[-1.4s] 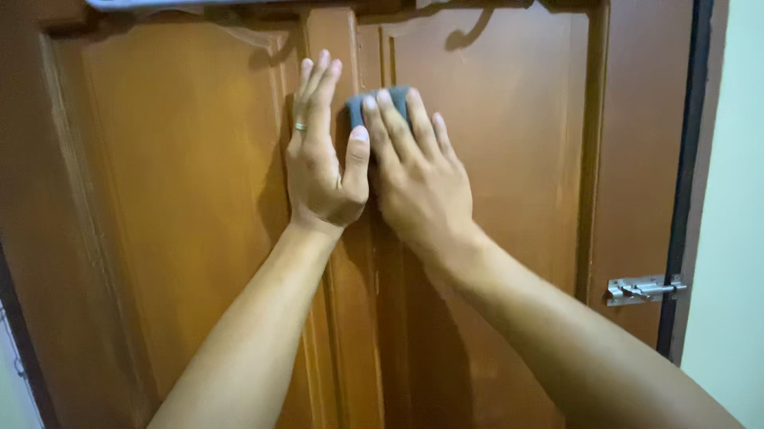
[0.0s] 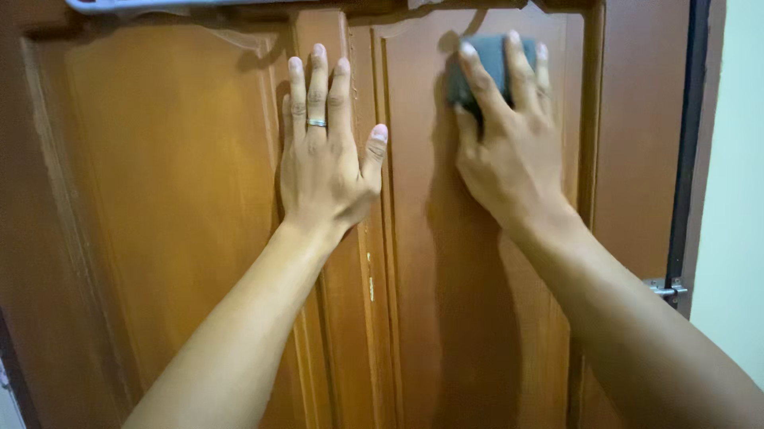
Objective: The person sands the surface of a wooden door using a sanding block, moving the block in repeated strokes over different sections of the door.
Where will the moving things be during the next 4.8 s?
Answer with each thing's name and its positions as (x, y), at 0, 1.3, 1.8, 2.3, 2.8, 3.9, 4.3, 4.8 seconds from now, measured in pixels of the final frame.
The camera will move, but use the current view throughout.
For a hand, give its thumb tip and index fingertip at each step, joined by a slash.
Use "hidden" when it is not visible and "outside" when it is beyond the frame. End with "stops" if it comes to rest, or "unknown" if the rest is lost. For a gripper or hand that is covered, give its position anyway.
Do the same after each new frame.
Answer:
gray sanding pad: (493, 74) (501, 128) (567, 94) (577, 114) (573, 130) (561, 130) (565, 104) (549, 98)
right hand: (457, 112)/(457, 55) (484, 164)/(482, 115) (549, 133)/(551, 82) (562, 153)/(561, 105) (557, 168)/(560, 119) (527, 165)/(542, 116) (528, 138)/(540, 97) (514, 137)/(522, 96)

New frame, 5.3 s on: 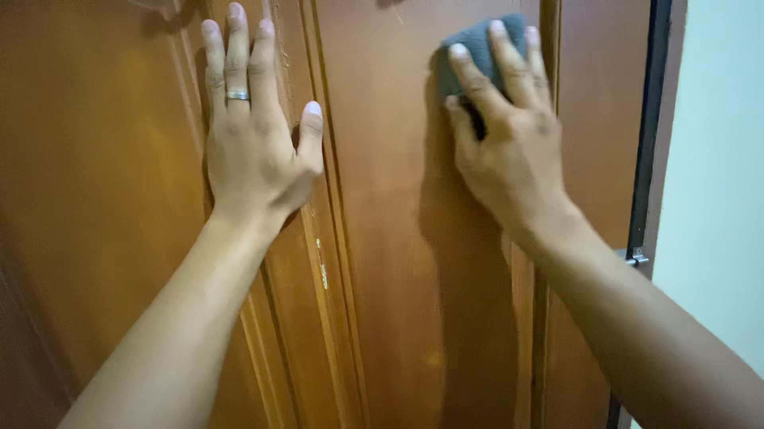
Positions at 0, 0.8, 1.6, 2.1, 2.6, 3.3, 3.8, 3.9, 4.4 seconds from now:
gray sanding pad: (482, 60) (396, 135) (337, 38) (336, 54) (296, 58) (299, 139) (300, 154) (296, 122) (275, 132)
left hand: (306, 110)/(259, 19) (303, 134)/(242, 45) (286, 199)/(210, 134) (282, 197)/(208, 133) (292, 201)/(215, 137) (278, 197)/(224, 135) (255, 200)/(223, 136) (254, 201)/(224, 136) (255, 208)/(231, 149)
right hand: (449, 112)/(448, 65) (391, 176)/(373, 134) (334, 99)/(312, 53) (337, 113)/(312, 70) (303, 117)/(274, 60) (288, 168)/(276, 106) (296, 192)/(279, 128) (290, 165)/(277, 97) (271, 176)/(256, 105)

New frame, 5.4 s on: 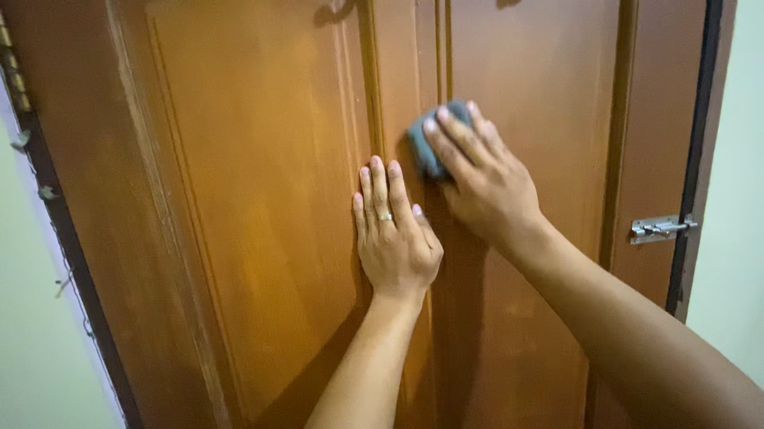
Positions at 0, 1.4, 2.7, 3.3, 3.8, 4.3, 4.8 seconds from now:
gray sanding pad: (441, 139) (448, 179) (493, 154) (508, 162) (545, 151) (562, 154) (608, 135)
right hand: (437, 170)/(431, 121) (468, 204)/(439, 163) (483, 179)/(491, 138) (499, 183)/(507, 141) (528, 171)/(540, 131) (548, 173)/(559, 131) (586, 157)/(603, 113)

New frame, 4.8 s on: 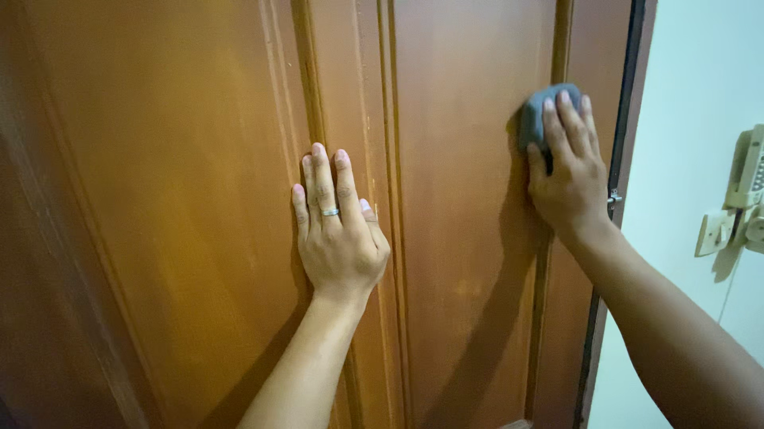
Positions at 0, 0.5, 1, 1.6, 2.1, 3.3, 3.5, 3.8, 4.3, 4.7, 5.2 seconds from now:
gray sanding pad: (552, 120) (563, 38) (551, 171) (503, 171) (438, 168) (380, 96) (385, 166) (383, 69) (531, 56) (424, 69) (435, 15)
right hand: (532, 142)/(548, 99) (548, 68)/(566, 19) (531, 194)/(546, 154) (486, 191)/(496, 149) (434, 193)/(426, 162) (369, 134)/(372, 86) (370, 192)/(376, 150) (378, 104)/(375, 51) (520, 70)/(550, 27) (414, 106)/(421, 49) (410, 59)/outside

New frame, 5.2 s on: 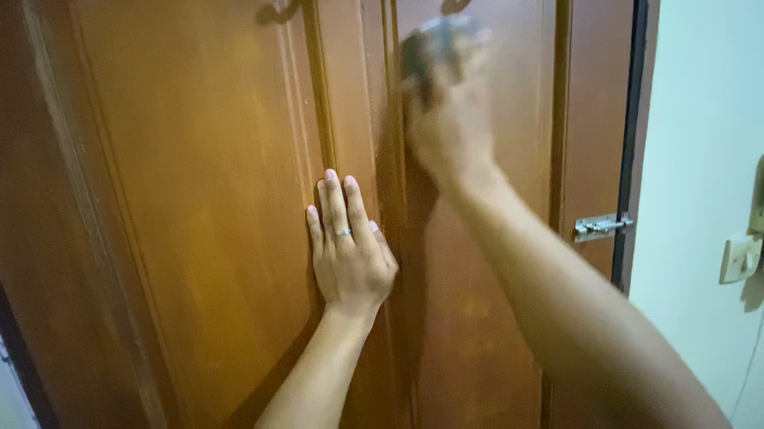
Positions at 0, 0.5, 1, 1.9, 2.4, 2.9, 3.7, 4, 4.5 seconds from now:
gray sanding pad: (439, 50) (517, 3) (350, 30) (393, 219) (381, 86) (387, 189) (430, 136) (445, 188) (433, 134)
left hand: (371, 225)/(346, 181) (375, 228)/(350, 184) (372, 226)/(348, 183) (361, 225)/(342, 190) (359, 228)/(344, 188) (400, 219)/(381, 179) (460, 147)/(441, 115) (463, 192)/(453, 150) (453, 141)/(438, 98)
right hand: (417, 88)/(431, 35) (482, 17)/outside (333, 64)/(334, 6) (381, 239)/(376, 206) (370, 117)/(372, 71) (395, 222)/(398, 158) (628, 144)/(649, 96) (619, 147)/(640, 106) (625, 167)/(639, 142)

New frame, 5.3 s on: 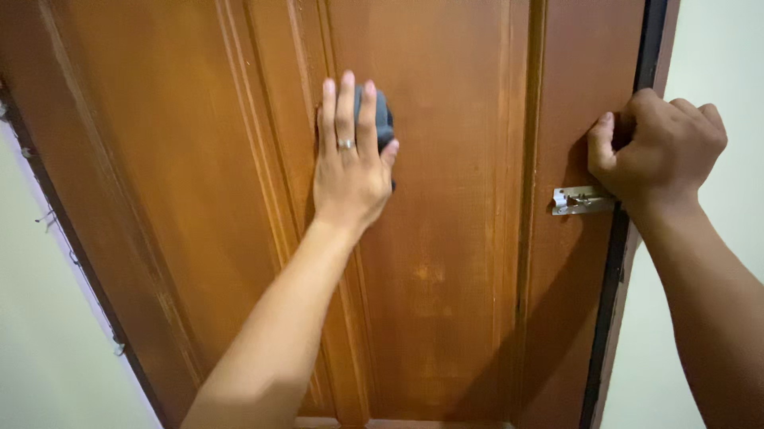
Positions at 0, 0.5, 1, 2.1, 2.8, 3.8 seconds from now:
gray sanding pad: (363, 124) (368, 133) (408, 164) (484, 147) (498, 172) (546, 124)
left hand: (396, 142)/(368, 85) (396, 151)/(373, 87) (439, 186)/(419, 129) (507, 177)/(512, 111) (533, 193)/(526, 132) (591, 149)/(565, 82)
right hand: (624, 123)/(633, 140) (642, 125)/(640, 139) (668, 116)/(662, 133) (657, 120)/(657, 137) (651, 125)/(654, 143) (663, 120)/(665, 138)

